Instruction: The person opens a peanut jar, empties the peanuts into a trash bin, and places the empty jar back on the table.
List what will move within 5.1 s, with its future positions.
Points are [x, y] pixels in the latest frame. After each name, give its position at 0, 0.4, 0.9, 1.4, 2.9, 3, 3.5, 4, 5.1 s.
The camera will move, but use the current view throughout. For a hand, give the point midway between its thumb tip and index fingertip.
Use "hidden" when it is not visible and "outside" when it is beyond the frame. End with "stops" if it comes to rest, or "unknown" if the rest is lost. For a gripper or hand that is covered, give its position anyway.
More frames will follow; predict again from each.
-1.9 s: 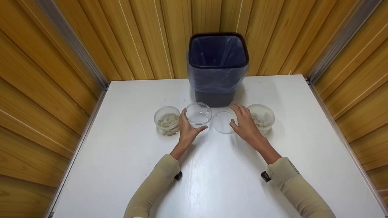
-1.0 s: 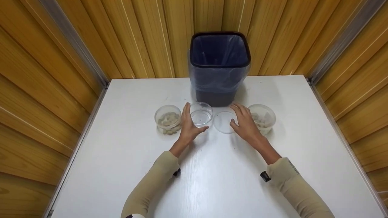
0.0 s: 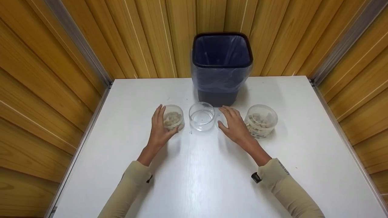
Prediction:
clear plastic jar of peanuts: [172, 120] [172, 120] [172, 120] [172, 120] [168, 119] [168, 119] [166, 118] [166, 118] [166, 113]
translucent round jar lid: [171, 115] [171, 115] [171, 115] [171, 115] [168, 116] [168, 115] [166, 115] [165, 116] [165, 110]
left hand: [175, 119] [167, 122] [166, 126] [165, 123] [169, 123] [168, 122] [167, 120] [168, 120] [168, 116]
right hand: [222, 117] [212, 118] [196, 121] [183, 123] [174, 123] [174, 123] [175, 122] [176, 121] [184, 118]

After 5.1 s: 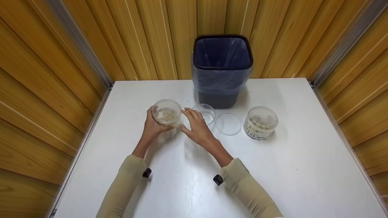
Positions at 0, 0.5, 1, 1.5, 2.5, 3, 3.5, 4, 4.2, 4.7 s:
clear plastic jar of peanuts: [167, 114] [175, 113] [186, 115] [194, 114] [208, 111] [212, 111] [212, 112] [211, 115] stops
translucent round jar lid: [166, 111] [175, 111] [185, 112] [193, 111] [208, 110] [213, 109] [214, 111] [214, 114] stops
left hand: [168, 117] [175, 117] [187, 118] [194, 117] [207, 116] [213, 115] [214, 117] stops
right hand: [185, 120] [194, 116] [203, 116] [215, 111] unknown

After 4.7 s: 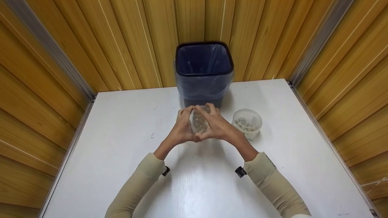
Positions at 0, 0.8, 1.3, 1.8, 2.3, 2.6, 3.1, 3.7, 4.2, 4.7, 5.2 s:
clear plastic jar of peanuts: [196, 122] [199, 116] [199, 118] [199, 123] [198, 122] [199, 121] [197, 121] [195, 124] [190, 124] [183, 123] [172, 125]
left hand: [203, 124] [204, 119] [204, 120] [205, 126] [203, 125] [203, 125] [203, 123] [203, 126] [195, 126] [185, 126] [173, 129]
right hand: [199, 123] [200, 118] [200, 118] [200, 130] [201, 119] [202, 115] [198, 122] [199, 128] [198, 126] [197, 126] [194, 128]

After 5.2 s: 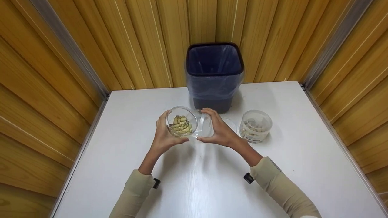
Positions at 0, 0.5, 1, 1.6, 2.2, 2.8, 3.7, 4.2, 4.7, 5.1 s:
clear plastic jar of peanuts: [181, 123] [169, 124] [162, 122] [160, 122] [160, 123] [160, 122] [158, 125] [160, 123] [164, 122] [169, 117]
translucent round jar lid: [205, 125] [194, 129] [180, 132] [175, 135] hidden hidden hidden [174, 129] stops
left hand: [182, 127] [170, 128] [164, 126] [162, 126] [163, 127] [161, 127] [159, 128] [161, 127] [165, 126] [169, 123]
right hand: [203, 127] [192, 132] [179, 135] [174, 139] [176, 142] [175, 133] unknown

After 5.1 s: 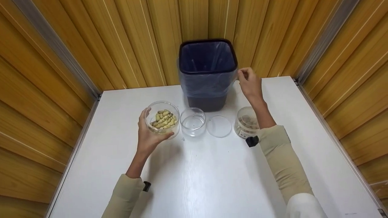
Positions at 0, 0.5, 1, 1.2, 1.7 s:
clear plastic jar of peanuts: [162, 117] [165, 116] [166, 114] [168, 110] hidden
left hand: [163, 123] [166, 121] [168, 119] [169, 115] unknown

